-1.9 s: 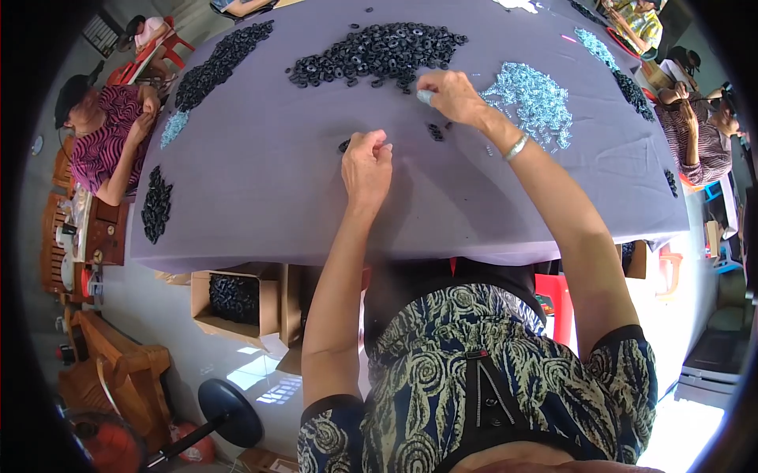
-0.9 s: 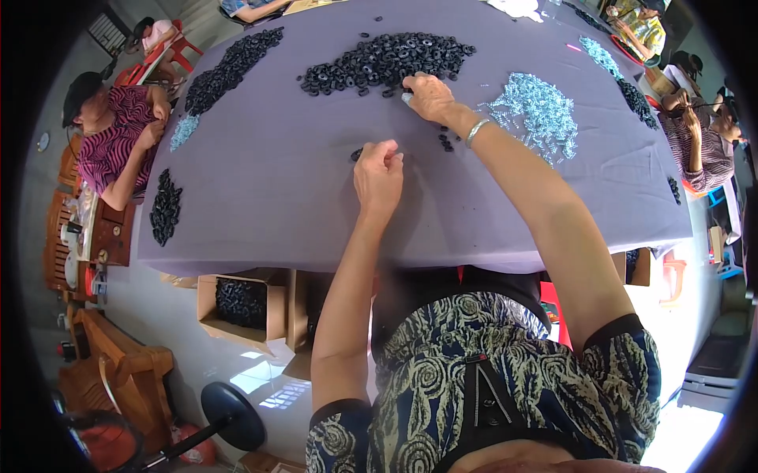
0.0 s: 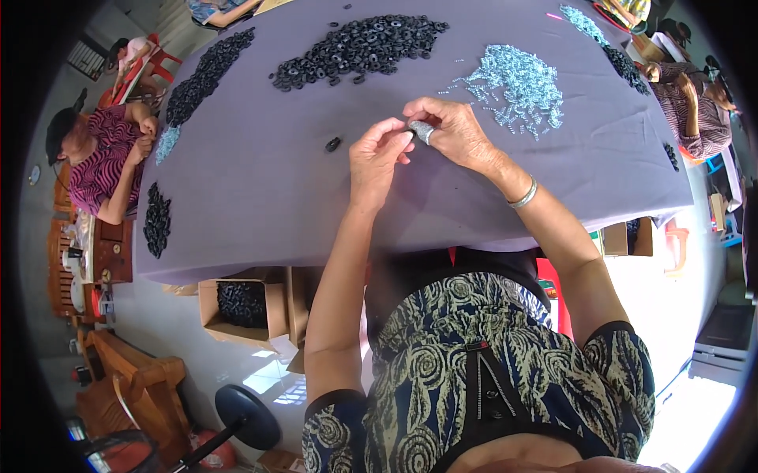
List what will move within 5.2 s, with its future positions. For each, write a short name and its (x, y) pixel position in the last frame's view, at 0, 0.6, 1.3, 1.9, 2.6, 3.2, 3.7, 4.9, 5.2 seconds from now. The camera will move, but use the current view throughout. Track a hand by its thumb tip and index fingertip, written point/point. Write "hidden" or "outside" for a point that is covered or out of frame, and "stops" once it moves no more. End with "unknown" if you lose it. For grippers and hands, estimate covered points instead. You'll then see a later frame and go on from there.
black oval plastic shell: (410, 130) (398, 130) (416, 136) (423, 139) (403, 129) (403, 130) (405, 132) stops
left hand: (405, 133)/(404, 122) (396, 132)/(401, 125) (411, 138)/(414, 130) (422, 143)/(422, 131) (402, 133)/(402, 124) (399, 133)/(402, 124) (404, 135)/(405, 127) (410, 139)/(411, 130) (410, 138)/(412, 129)
right hand: (416, 126)/(408, 114) (493, 117)/(483, 109) (462, 129)/(457, 124) (436, 128)/(430, 124) (447, 120)/(439, 101) (454, 105)/(443, 98) (449, 120)/(448, 117) (465, 114)/(459, 109) (444, 117)/(442, 115)

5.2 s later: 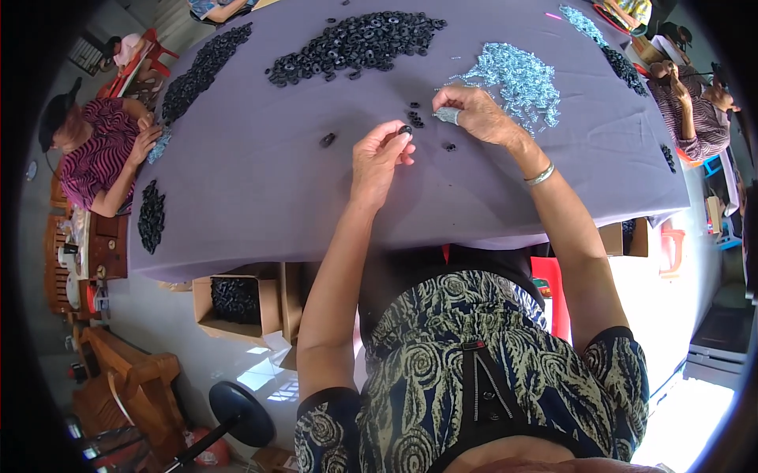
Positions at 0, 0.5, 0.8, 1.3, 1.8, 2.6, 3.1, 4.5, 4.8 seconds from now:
black oval plastic shell: (405, 130) (405, 129) (404, 129) (411, 131) (417, 134) (419, 131) (442, 141) (434, 148) (439, 143)
small black plastic insert: (449, 147) (449, 147) (449, 147) (449, 144) (430, 137) (426, 136) hidden hidden hidden
right hand: (440, 114)/(438, 112) (433, 115)/(431, 112) (448, 116)/(441, 109) (462, 148)/(454, 137) (441, 137)/(438, 131) (432, 139)/(430, 135) (454, 135)/(448, 132) (451, 145)/(445, 142) (449, 136)/(444, 138)

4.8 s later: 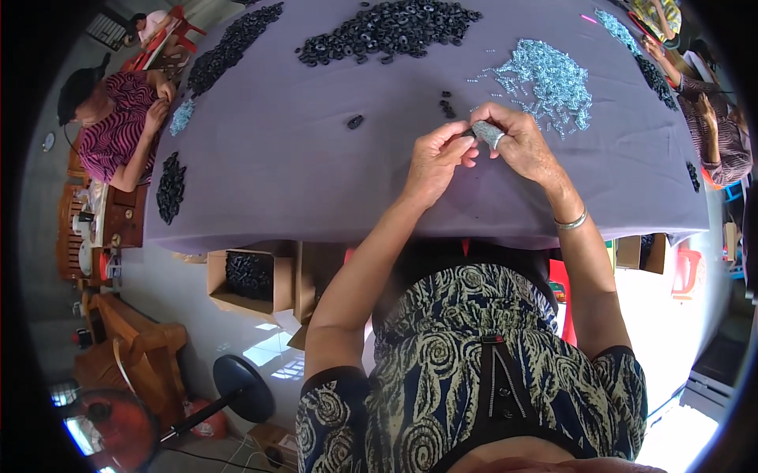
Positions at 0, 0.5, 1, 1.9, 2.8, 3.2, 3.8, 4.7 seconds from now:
black oval plastic shell: (469, 134) (474, 127) (431, 125) (371, 126) stops
left hand: (471, 139)/(474, 127) (469, 139)/(469, 122) (477, 141)/(477, 127) (365, 122)/(360, 113) (414, 127)/(414, 118) stops
right hand: (480, 127)/(475, 129) (490, 100)/(482, 145) (482, 117)/(488, 144) (483, 108)/(477, 103) (496, 103)/(488, 91) (485, 117)/(468, 107) (514, 97)/(507, 89) (478, 118)/(464, 114)

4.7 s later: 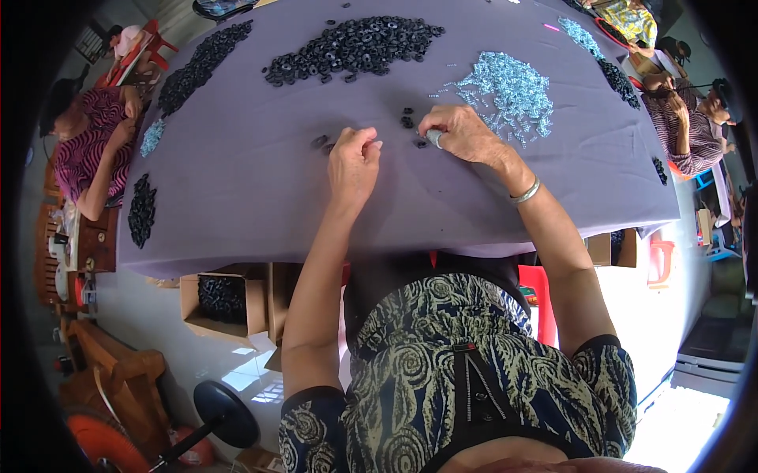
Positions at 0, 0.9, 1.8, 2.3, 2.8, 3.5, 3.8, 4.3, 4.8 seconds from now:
handful of black plastic pieces: hidden hidden hidden hidden (384, 67) (410, 110) (417, 123) stops
right hand: (440, 133)/(427, 129) (435, 103)/(437, 97) (419, 124)/(411, 120) (423, 105)/(417, 95) (387, 74)/(382, 66) (408, 117)/(399, 112) (435, 95)/(426, 81) (433, 120)/(430, 109) (422, 133)/(419, 124)

